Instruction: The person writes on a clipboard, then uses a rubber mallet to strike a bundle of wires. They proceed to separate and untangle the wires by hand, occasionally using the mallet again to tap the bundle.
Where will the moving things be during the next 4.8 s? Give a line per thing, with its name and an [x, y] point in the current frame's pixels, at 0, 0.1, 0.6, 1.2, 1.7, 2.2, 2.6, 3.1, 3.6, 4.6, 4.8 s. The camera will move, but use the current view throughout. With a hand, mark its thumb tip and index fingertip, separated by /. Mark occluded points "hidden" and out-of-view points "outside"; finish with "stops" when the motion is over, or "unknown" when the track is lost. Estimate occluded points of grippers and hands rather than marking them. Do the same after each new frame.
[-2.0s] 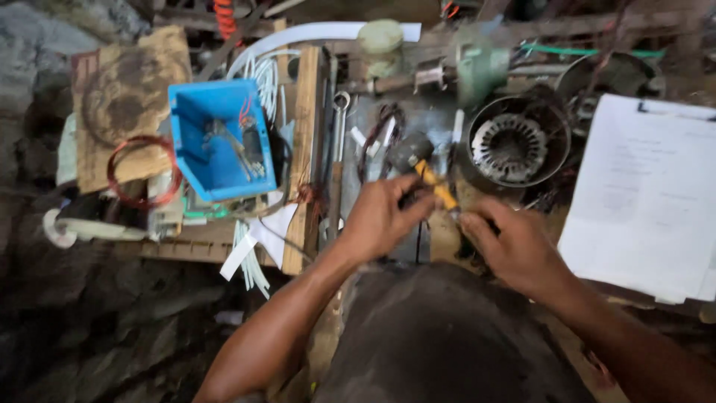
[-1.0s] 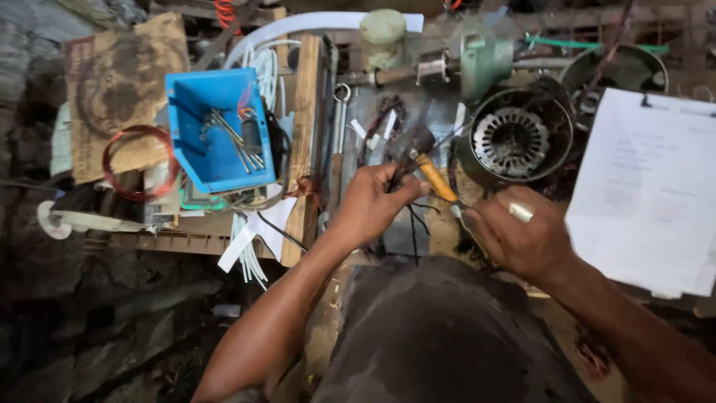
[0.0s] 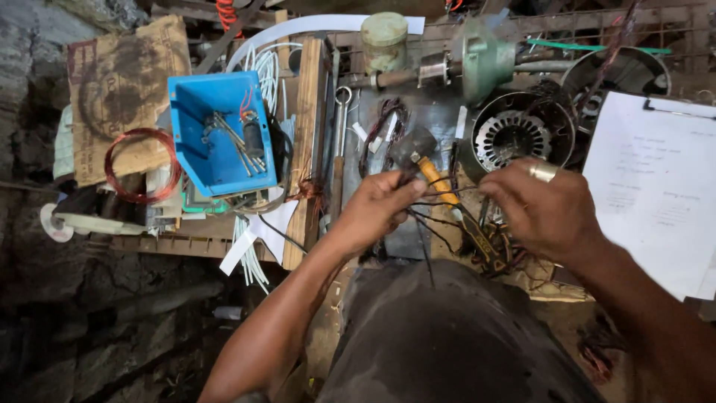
bundle of dark copper wire strands: [412, 199] [411, 197] [413, 194] [432, 178] [436, 173] [432, 174] [434, 174] [432, 174] [444, 173] stops
left hand: [420, 186]/[426, 195] [415, 184]/[421, 193] [424, 188]/[427, 191] [432, 186]/[453, 182] [435, 176]/[449, 184] [427, 173]/[447, 182] [431, 174]/[451, 183] [428, 177]/[445, 186] [437, 183]/[452, 195] stops
right hand: [488, 185]/[489, 186] [481, 179]/[491, 190] [495, 176]/[504, 191] [471, 136]/[468, 120] [457, 155]/[459, 154] [461, 157]/[471, 151] [458, 155]/[457, 144] [466, 156]/[466, 151] [467, 150]/[469, 148] [457, 161]/[461, 153] [459, 159]/[464, 154]

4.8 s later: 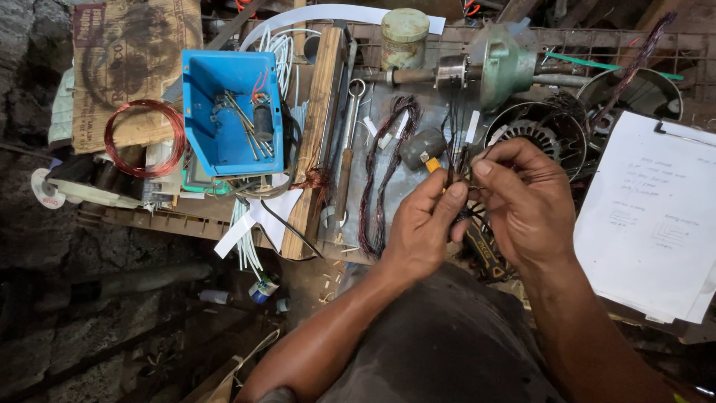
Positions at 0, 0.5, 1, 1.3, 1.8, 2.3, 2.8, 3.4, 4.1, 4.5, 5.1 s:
bundle of dark copper wire strands: [461, 179] [463, 180] [463, 181] [460, 184] [454, 185] [429, 178] [453, 195] [450, 193] [444, 195] [437, 187] [418, 186]
left hand: [458, 183]/[470, 203] [458, 183]/[471, 203] [463, 184]/[470, 206] [457, 179]/[461, 203] [450, 177]/[445, 184] [454, 183]/[452, 180] [470, 207]/[470, 204] [468, 196]/[464, 198] [462, 193]/[459, 191] [457, 195]/[452, 197] [444, 187]/[436, 194]
right hand: [482, 166]/[487, 161] [483, 166]/[486, 153] [488, 160]/[492, 156] [500, 179]/[508, 170] [496, 183]/[501, 176] [534, 182]/[572, 144] [496, 207]/[490, 218] [485, 204]/[488, 202] [490, 209]/[497, 216] [493, 214]/[496, 232] [489, 211]/[499, 223]

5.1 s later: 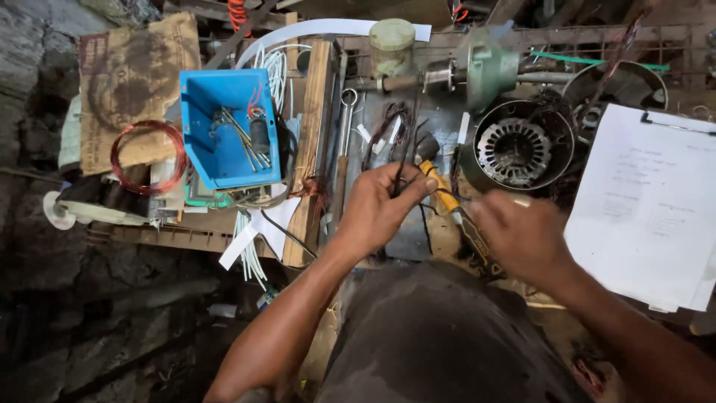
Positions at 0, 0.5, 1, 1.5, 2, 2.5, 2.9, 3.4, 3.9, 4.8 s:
bundle of dark copper wire strands: [407, 185] [413, 184] [445, 189] [452, 189] [453, 193] [452, 196] [446, 197] [450, 201] [437, 201] [416, 212]
left hand: [430, 184]/[424, 191] [431, 186]/[432, 195] [445, 188]/[460, 191] [446, 185]/[464, 206] [444, 189]/[464, 212] [444, 185]/[461, 213] [438, 186]/[455, 210] [451, 200]/[468, 217] [435, 195]/[454, 201] [415, 209]/[423, 218]
right hand: [479, 205]/[490, 217] [494, 186]/[489, 204] [484, 166]/[488, 149] [467, 162]/[468, 160] [465, 171]/[462, 156] [465, 170]/[466, 166] [465, 176]/[467, 168] [460, 180]/[451, 169] [453, 168]/[450, 169] [450, 175]/[450, 165]

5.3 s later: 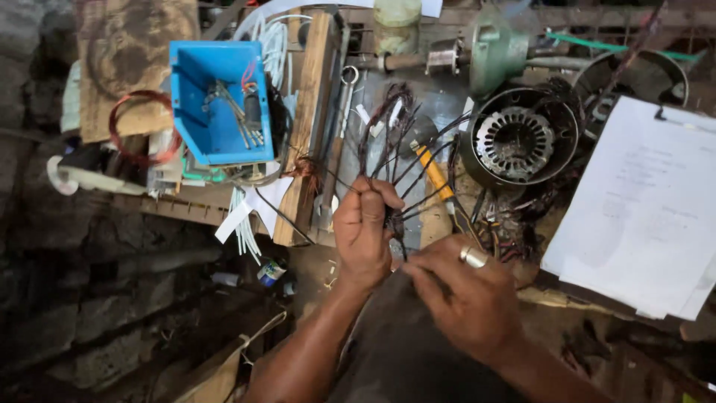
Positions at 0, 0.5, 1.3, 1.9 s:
bundle of dark copper wire strands: [395, 210] [361, 201] [346, 196] [344, 197]
left hand: [372, 193]/[394, 204] [340, 188]/[366, 196] [333, 175]/[354, 188] [326, 176]/[350, 195]
right hand: [418, 260]/[420, 259] [412, 240]/[419, 210] [363, 212]/[391, 138] [357, 212]/[378, 191]

